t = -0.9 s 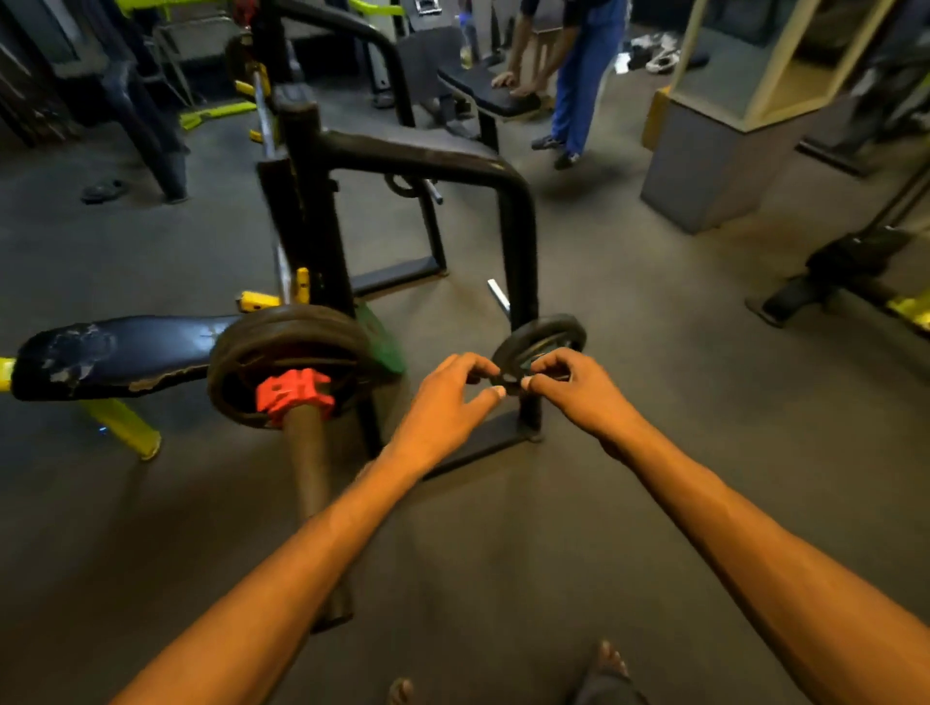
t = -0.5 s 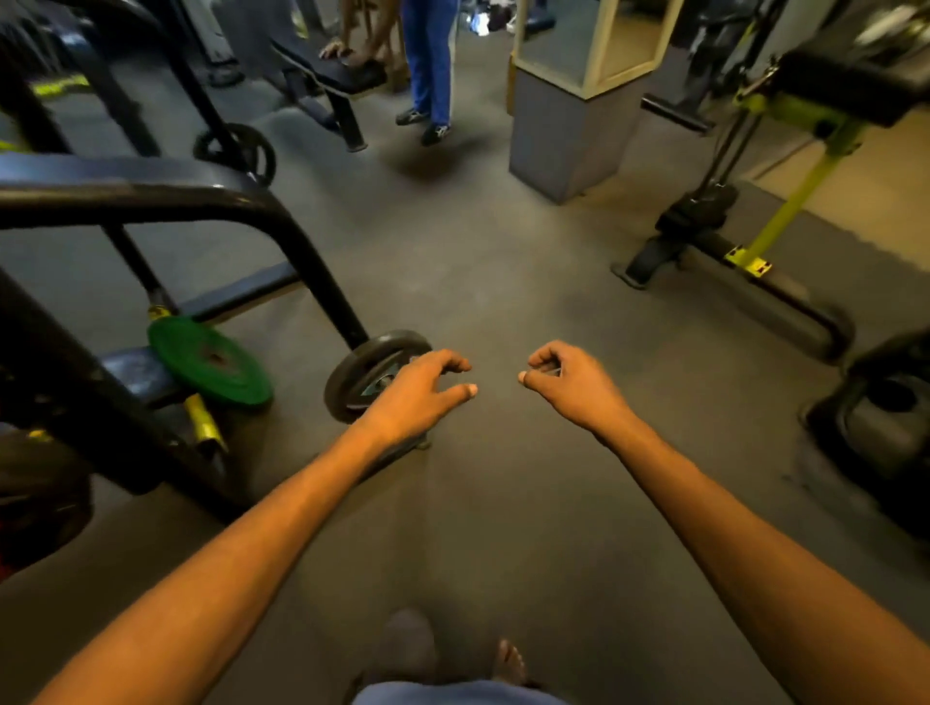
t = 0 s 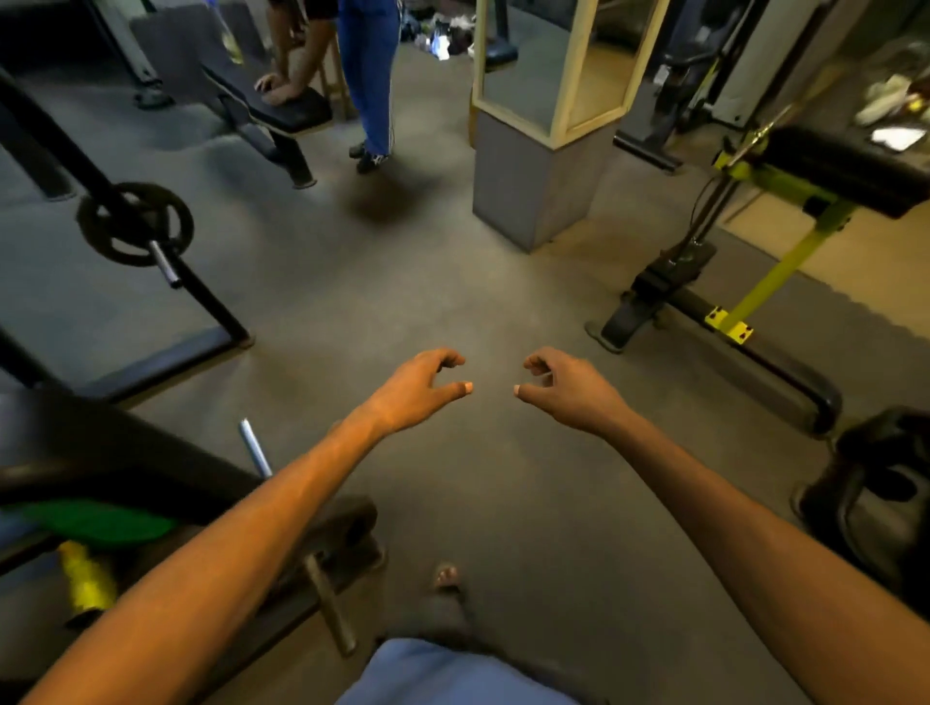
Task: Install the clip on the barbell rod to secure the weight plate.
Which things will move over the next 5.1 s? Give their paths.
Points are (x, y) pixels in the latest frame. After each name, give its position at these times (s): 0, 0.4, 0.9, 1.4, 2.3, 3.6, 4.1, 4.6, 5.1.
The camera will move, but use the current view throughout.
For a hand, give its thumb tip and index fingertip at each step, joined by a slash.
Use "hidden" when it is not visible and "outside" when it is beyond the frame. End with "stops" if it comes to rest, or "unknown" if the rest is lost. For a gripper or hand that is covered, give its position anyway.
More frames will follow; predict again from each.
left hand: (471, 386)/(461, 362) (416, 212)/(405, 199) (318, 94)/(303, 92) (210, 45)/(196, 47) outside outside outside outside outside
right hand: (513, 388)/(527, 366) (439, 199)/(449, 186) (348, 83)/(346, 78) (235, 30)/(234, 31) outside outside outside outside outside

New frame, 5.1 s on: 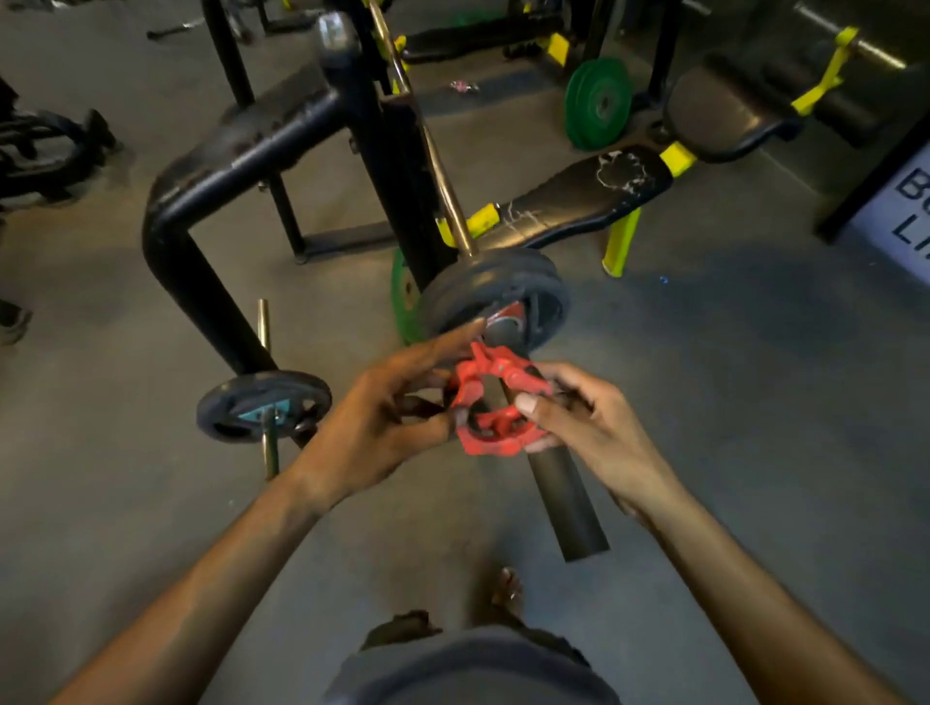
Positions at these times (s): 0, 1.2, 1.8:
red barbell collar clip: (497, 401) (617, 600) (525, 386)
left hand: (464, 415)/(469, 329) (568, 600)/(581, 547) (507, 412)/(506, 398)
right hand: (522, 400)/(517, 378) (628, 584)/(626, 539) (551, 395)/(539, 397)

